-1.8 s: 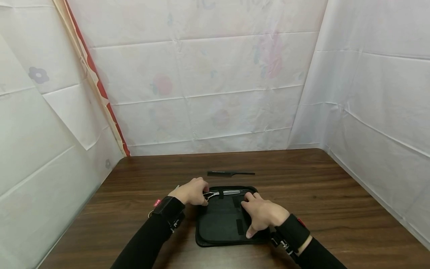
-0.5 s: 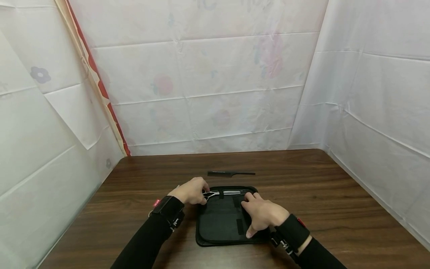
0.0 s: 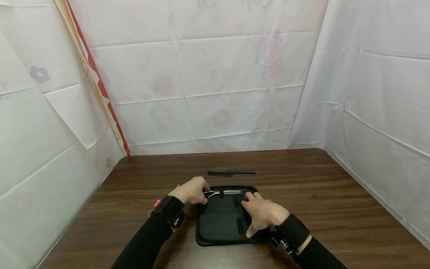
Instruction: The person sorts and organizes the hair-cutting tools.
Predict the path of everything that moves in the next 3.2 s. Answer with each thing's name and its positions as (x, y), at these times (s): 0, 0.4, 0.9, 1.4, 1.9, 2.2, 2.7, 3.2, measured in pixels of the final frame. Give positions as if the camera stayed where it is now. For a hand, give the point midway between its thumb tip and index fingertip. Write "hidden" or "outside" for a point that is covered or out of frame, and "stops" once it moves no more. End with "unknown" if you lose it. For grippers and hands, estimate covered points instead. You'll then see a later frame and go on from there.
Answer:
left hand: (202, 198) (205, 198) (207, 198) (209, 198) stops

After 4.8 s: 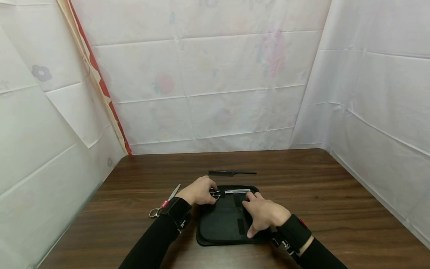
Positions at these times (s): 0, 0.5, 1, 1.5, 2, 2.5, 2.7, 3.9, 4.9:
left hand: (210, 197) (210, 197) (207, 197) (201, 192) (194, 193) (180, 188) (171, 189) (155, 221) (163, 218)

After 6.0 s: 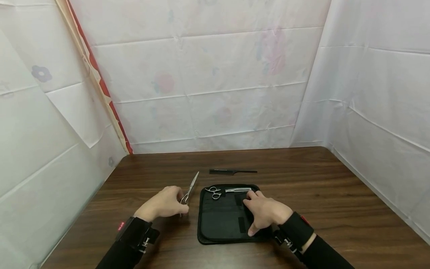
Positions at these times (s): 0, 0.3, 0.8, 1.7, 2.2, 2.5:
silver pointed hair-cutting scissors: (187, 194) (192, 190) (205, 186) (218, 186) (224, 184) (231, 183)
left hand: (177, 206) (182, 202) (195, 198) (211, 197) (218, 196) (224, 196)
right hand: (239, 219) (239, 219) (239, 218) (229, 192) (227, 178) (227, 174)

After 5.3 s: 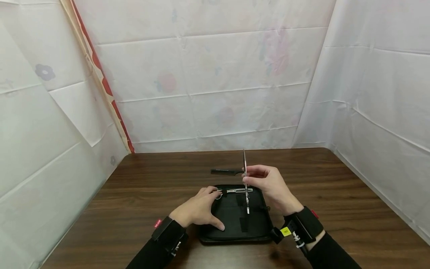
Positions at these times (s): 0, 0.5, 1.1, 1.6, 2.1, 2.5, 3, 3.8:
silver pointed hair-cutting scissors: (246, 183) (248, 183) (249, 181) (252, 182) (253, 183) (256, 187) (256, 190) (255, 195)
right hand: (238, 175) (240, 175) (241, 174) (241, 177) (244, 179) (244, 183) (244, 187) (246, 194)

